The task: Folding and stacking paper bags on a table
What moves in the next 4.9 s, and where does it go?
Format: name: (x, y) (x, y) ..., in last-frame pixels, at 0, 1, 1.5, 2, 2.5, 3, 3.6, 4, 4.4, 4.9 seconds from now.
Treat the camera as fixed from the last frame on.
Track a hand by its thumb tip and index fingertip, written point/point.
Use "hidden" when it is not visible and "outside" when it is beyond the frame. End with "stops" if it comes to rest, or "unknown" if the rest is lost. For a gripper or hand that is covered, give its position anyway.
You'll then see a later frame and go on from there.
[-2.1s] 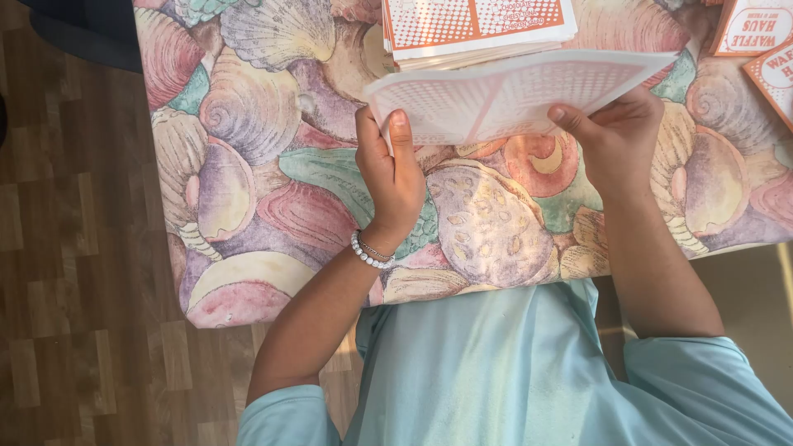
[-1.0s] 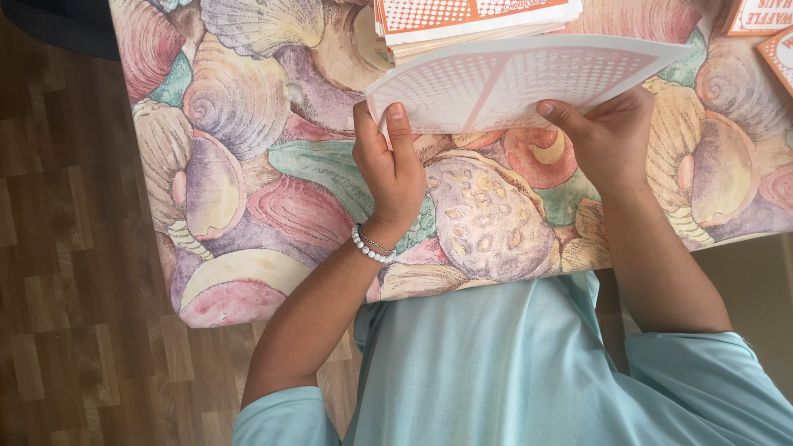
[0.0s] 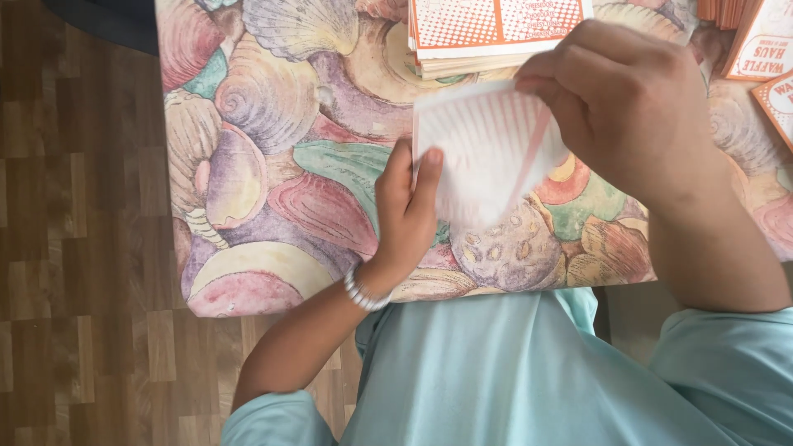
orange-and-white printed Waffle Haus paper bag sheet: (489, 151) (496, 172) (495, 173) (497, 171) (497, 172) (494, 173) (494, 175) (496, 174) stops
left hand: (434, 153)/(424, 180) (427, 105)/(424, 111) (427, 107)/(425, 111) (427, 107)/(426, 111) (421, 107)/(426, 111) (425, 115)/(438, 104) (423, 124)/(412, 142) (427, 123)/(420, 144) (424, 131)/(424, 145) (420, 127)/(414, 139)
right hand: (529, 61)/(529, 79) (474, 109)/(473, 108) (478, 105)/(470, 104) (476, 106)/(470, 102) (480, 108)/(472, 101) (520, 108)/(509, 114) (524, 127)/(492, 119) (524, 129)/(480, 122) (519, 131)/(476, 118) (517, 131)/(473, 115)

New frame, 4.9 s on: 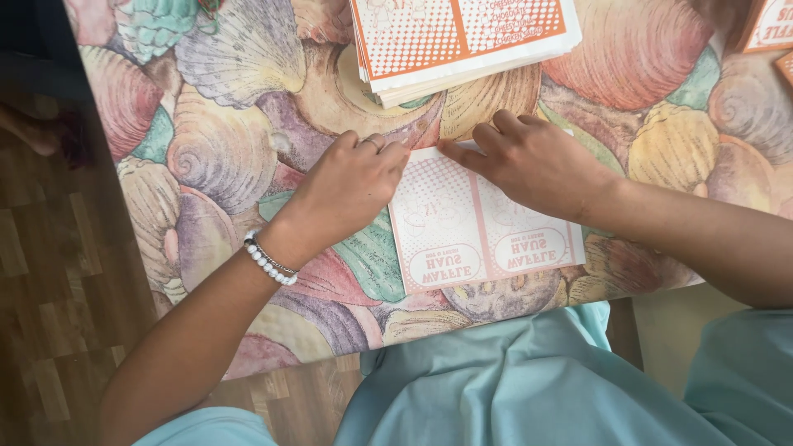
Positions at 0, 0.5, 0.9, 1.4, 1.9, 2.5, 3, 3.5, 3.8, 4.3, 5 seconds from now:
left hand: (385, 169)/(382, 180) (421, 185)/(441, 147) (418, 194)/(434, 149) (428, 193)/(452, 149) (433, 186)/(470, 142) (435, 176)/(476, 140) (460, 182)/(474, 145) (464, 172)/(494, 138) (461, 169)/(503, 134) (464, 171)/(496, 136) (421, 197)/(432, 155)
right hand: (495, 157)/(443, 145) (491, 157)/(477, 149) (491, 155)/(501, 155) (524, 151)/(507, 147) (519, 145)/(505, 148) (534, 143)/(517, 144) (554, 141)/(543, 142) (549, 138)/(537, 140) (560, 139)/(534, 135) (605, 126)/(582, 121) (556, 150)/(552, 151)

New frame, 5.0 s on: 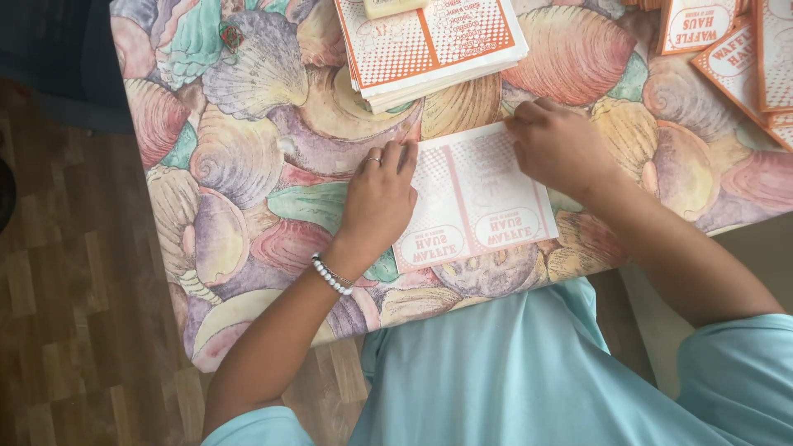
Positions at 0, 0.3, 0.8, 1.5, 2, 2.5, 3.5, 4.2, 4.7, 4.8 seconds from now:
orange-and-white printed Waffle Haus paper bag sheet: (466, 196) (464, 194) (463, 196) (509, 97) (464, 98) (477, 165) (450, 202) stops
left hand: (408, 183)/(415, 146) (415, 176)/(424, 138) (473, 162)/(456, 136) (450, 110)/(444, 99) (428, 122)/(429, 111) (439, 195)/(437, 176) (381, 180)/(371, 152) (378, 181)/(365, 142) (378, 184)/(373, 155) (377, 185)/(374, 154)
right hand: (518, 137)/(516, 140) (445, 156)/(444, 156) (520, 134)/(511, 138) (648, 38)/(602, 58) (441, 119)/(447, 36) (392, 81)/(395, 84) (381, 146)/(377, 141) (380, 153)/(379, 149) (396, 153)/(400, 155) (395, 152)/(401, 155)

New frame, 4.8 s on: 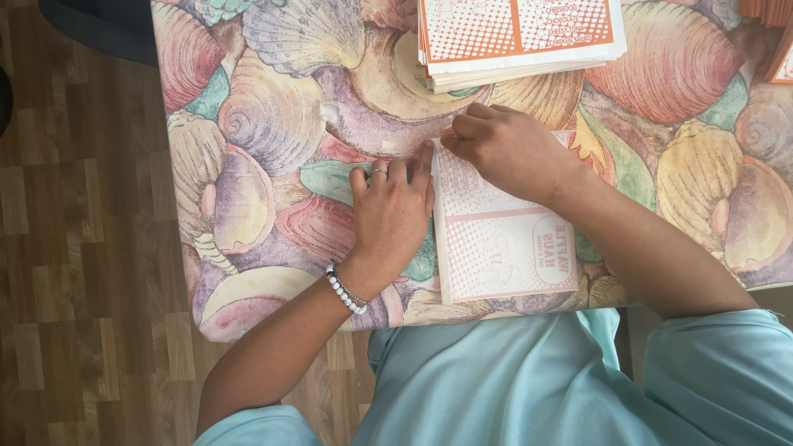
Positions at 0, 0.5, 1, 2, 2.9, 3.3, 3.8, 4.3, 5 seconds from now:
left hand: (429, 178)/(431, 143) (432, 177)/(430, 144) (436, 179)/(460, 137) (447, 173)/(475, 130) (453, 167)/(486, 133) (455, 167)/(484, 133) (451, 165)/(462, 142) (459, 159)/(468, 146) (481, 158)/(473, 146)
right hand: (456, 144)/(460, 148) (452, 145)/(456, 150) (494, 146)/(493, 145) (556, 139)/(523, 134) (558, 138)/(508, 134) (584, 141)/(560, 139) (518, 149)/(521, 156) (498, 150)/(503, 159) (566, 126)/(592, 91)

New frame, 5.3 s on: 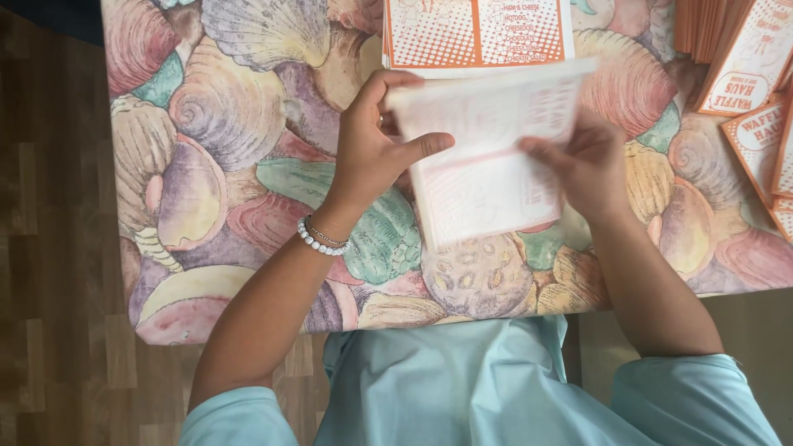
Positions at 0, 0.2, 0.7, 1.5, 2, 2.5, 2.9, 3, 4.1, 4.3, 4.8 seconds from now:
orange-and-white printed Waffle Haus paper bag sheet: (489, 155) (530, 120) (507, 159) (507, 130) (544, 73) (528, 83) (480, 117) (502, 114) (514, 108) (515, 108) (498, 97)
left hand: (452, 138)/(420, 90) (443, 132)/(445, 112) (425, 125)/(420, 134) (516, 76)/(552, 62) (507, 64)/(498, 16) (495, 40)/(497, 23) (469, 39)/(469, 31) (478, 43)/(477, 26) (492, 68)/(485, 54) (490, 67)/(485, 50) (462, 44)/(463, 36)
right hand: (524, 146)/(531, 117) (562, 119)/(576, 101) (549, 148)/(566, 129) (513, 155)/outside (544, 73)/(600, 5) (540, 98)/(581, 71) (520, 156)/(537, 114) (554, 146)/outside (557, 80)/(580, 63) (552, 83)/(576, 61) (533, 140)/(580, 81)

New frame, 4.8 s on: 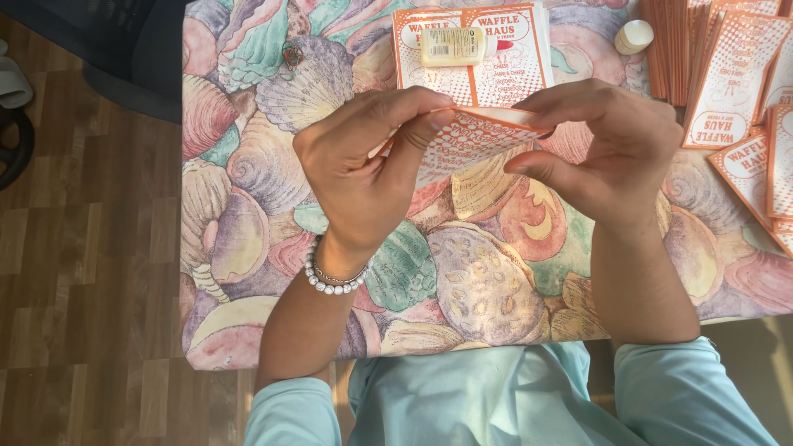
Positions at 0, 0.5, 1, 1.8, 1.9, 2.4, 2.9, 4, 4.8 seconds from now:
orange-and-white printed Waffle Haus paper bag sheet: (473, 138) (476, 162) (483, 153) (492, 154) (487, 153) (472, 154) (440, 200) (485, 165) (440, 193)
left hand: (440, 104)/(440, 99) (431, 117)/(425, 114) (431, 124)/(421, 113) (433, 122)/(427, 118) (437, 121)/(426, 111) (436, 134)/(432, 129) (434, 141)/(442, 147) (448, 135)/(449, 138) (432, 124)/(422, 122)
right hand: (507, 168)/(538, 123) (556, 175)/(587, 88) (560, 146)/(570, 133) (558, 146)/(587, 118) (560, 145)/(590, 126) (541, 140)/(541, 150) (484, 220)/(491, 191) (543, 175)/(547, 159) (562, 208)/(532, 212)

